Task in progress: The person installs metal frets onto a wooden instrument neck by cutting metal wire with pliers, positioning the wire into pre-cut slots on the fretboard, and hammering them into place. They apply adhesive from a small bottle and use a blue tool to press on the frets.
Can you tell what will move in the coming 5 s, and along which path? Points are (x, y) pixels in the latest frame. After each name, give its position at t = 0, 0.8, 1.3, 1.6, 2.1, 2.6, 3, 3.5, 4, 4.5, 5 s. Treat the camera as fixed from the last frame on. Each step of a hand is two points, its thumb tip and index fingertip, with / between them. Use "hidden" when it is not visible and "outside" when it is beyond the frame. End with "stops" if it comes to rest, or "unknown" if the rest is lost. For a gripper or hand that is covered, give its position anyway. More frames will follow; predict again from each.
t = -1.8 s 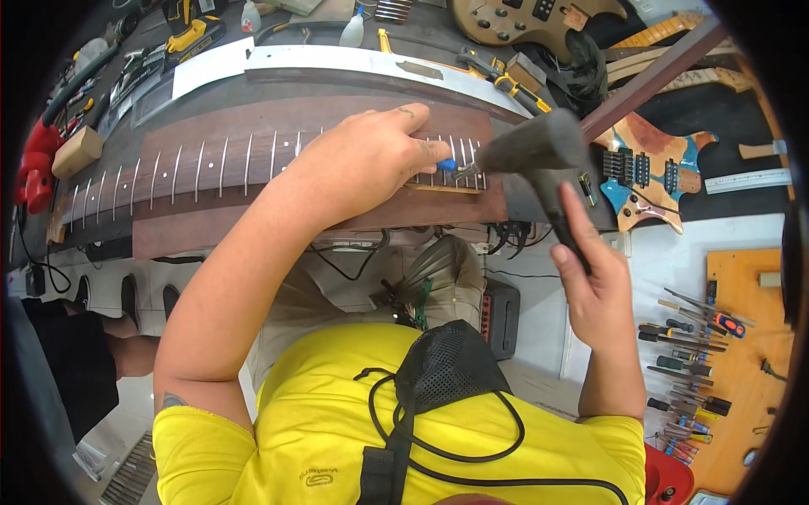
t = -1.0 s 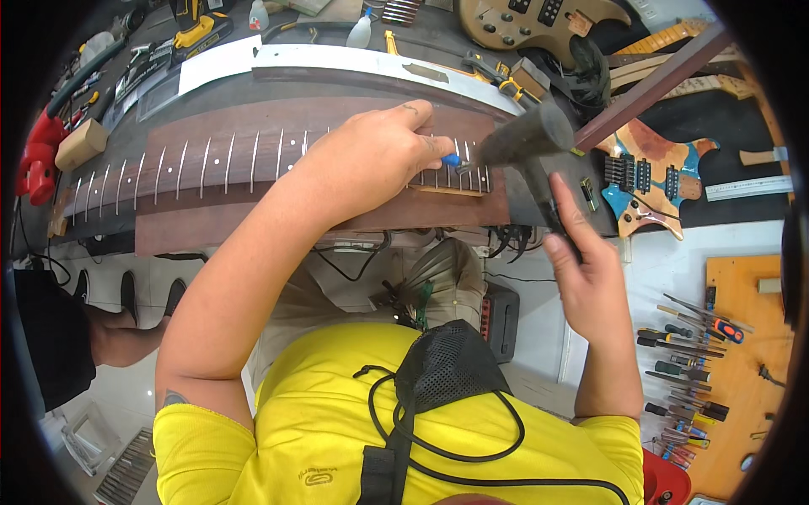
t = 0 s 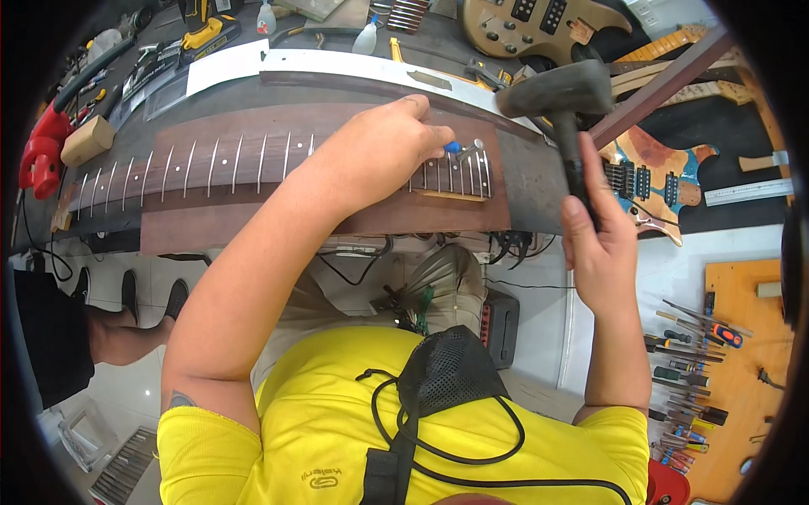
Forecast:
black mallet: (560, 107) (564, 90) (570, 167) (542, 185) (540, 185) (552, 187) (541, 178) (546, 180) (545, 182) (565, 187) (565, 187)
blue-handled fret setting tool: (454, 148) (453, 139) (426, 88) (362, 103) (341, 113) stops
glue bottle with blue nozzle: (365, 39) (365, 39) (365, 39) (365, 39) (365, 39) (365, 39) (365, 39) (365, 39) (383, 66) (408, 107) (421, 127)
small translucent glue bottle: (265, 19) (265, 19) (265, 19) (265, 19) (283, 2) outside (284, 9) (330, 35) (340, 40) (354, 47) (354, 47)
left hand: (433, 149)/(443, 134) (432, 143)/(440, 128) (416, 95)/(418, 81) (352, 102)/(357, 92) (283, 24)/(272, 20) outside (300, 12)/(296, 5) (332, 32)/(322, 18) (373, 57)/(385, 53) (416, 97)/(422, 84) (419, 123)/(436, 106)
right hand: (557, 200)/(565, 144) (546, 186)/(551, 130) (568, 213)/(580, 180) (550, 214)/(558, 185) (546, 216)/(554, 185) (542, 215)/(546, 188) (540, 211)/(545, 185) (538, 211)/(543, 185) (538, 213)/(543, 188) (538, 198)/(568, 164) (468, 199)/(486, 151)

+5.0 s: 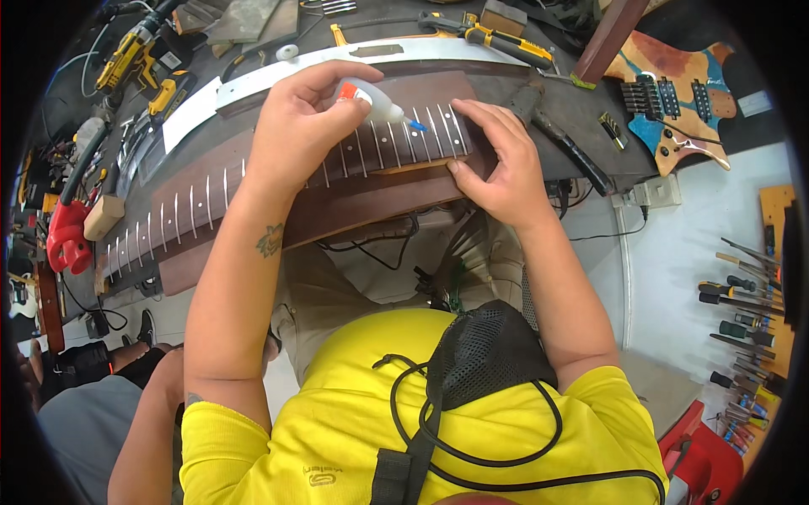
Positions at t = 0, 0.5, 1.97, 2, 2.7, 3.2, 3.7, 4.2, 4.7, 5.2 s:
glue bottle with blue nozzle: (370, 102) (372, 104) (336, 84) (328, 79) (369, 80) (374, 86) stops
black and gold lighter: (612, 130) (612, 130) (612, 130) (612, 130) (452, 49) stops
left hand: (362, 101)/(379, 75) (366, 107)/(381, 80) (336, 83)/(347, 62) (322, 78)/(332, 57) (369, 87)/(376, 64) (375, 91)/(381, 70) stops
right hand: (458, 161)/(461, 103) (459, 162)/(460, 103) (481, 152)/(489, 93) (501, 140)/(511, 89) (462, 50)/(436, 49) (458, 52)/(433, 52) (465, 53)/(435, 48) (466, 52)/(436, 49) (463, 51)/(435, 49) (457, 52)/(434, 53)

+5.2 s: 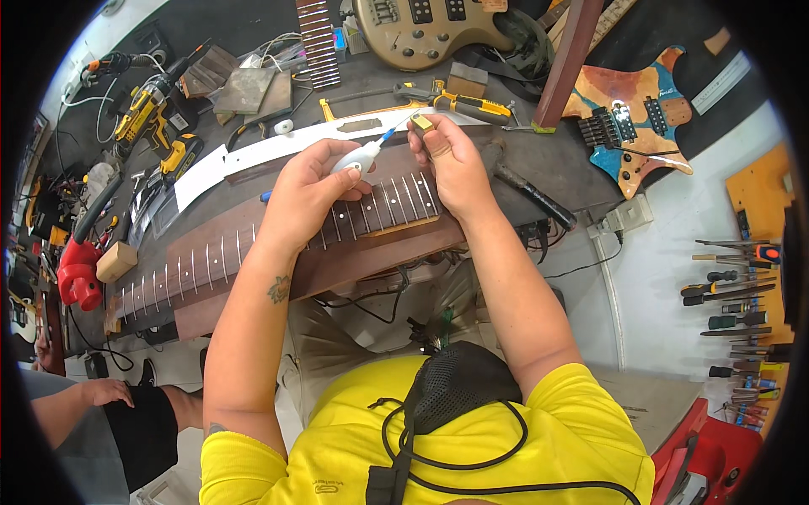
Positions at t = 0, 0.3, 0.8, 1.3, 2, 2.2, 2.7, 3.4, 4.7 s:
black and gold lighter: (421, 125) (413, 129) (405, 135) (404, 135) (404, 135) (403, 134) (406, 134) (410, 132) hidden
left hand: (357, 165)/(361, 147) (356, 164)/(360, 146) (358, 163)/(362, 145) (357, 164)/(361, 145) (357, 164)/(361, 146) (357, 164)/(361, 146) (358, 165)/(362, 147) (357, 165)/(361, 148) (329, 148)/(339, 135)
right hand: (424, 123)/(406, 124) (419, 128)/(399, 127) (408, 131)/(393, 133) (406, 134)/(392, 135) (406, 134)/(392, 136) (405, 134)/(391, 135) (409, 132)/(393, 134) (409, 132)/(395, 132) (509, 176)/(526, 157)

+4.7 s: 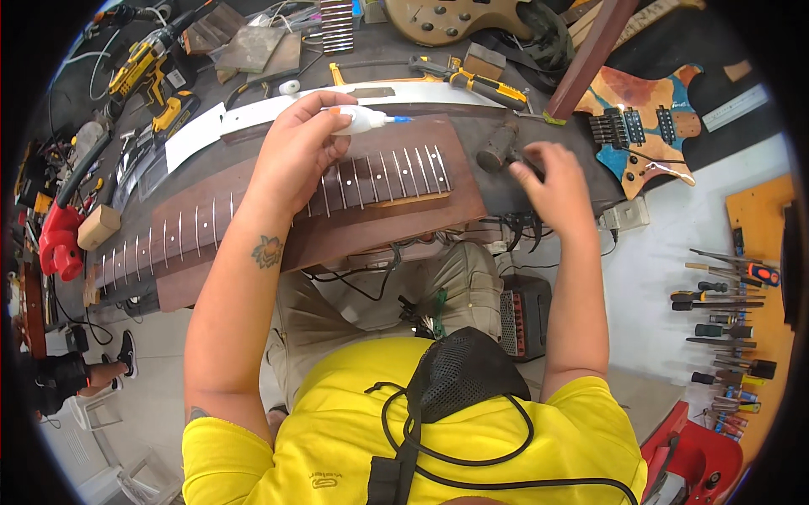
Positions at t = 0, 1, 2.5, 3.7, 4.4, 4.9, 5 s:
black mallet: (508, 151) (553, 188) (528, 198) (498, 155) (486, 161) stops
glue bottle with blue nozzle: (359, 120) (380, 138) (381, 141) (333, 106) (433, 102) (441, 109) (443, 112)
black and gold lighter: hidden (552, 157) (552, 157) (552, 157) (501, 97) (496, 98) (493, 99)
left hand: (344, 110)/(354, 98) (378, 135)/(380, 126) (381, 146)/(384, 119) (323, 104)/(326, 92) (433, 105)/(444, 94) (440, 112)/(450, 107) (442, 114)/(451, 108)
right hand: (520, 162)/(538, 146) (555, 190)/(551, 198) (524, 207)/(527, 206) (511, 165)/(520, 154) (509, 108)/(491, 92) (501, 106)/(484, 93) (498, 107)/(484, 92)

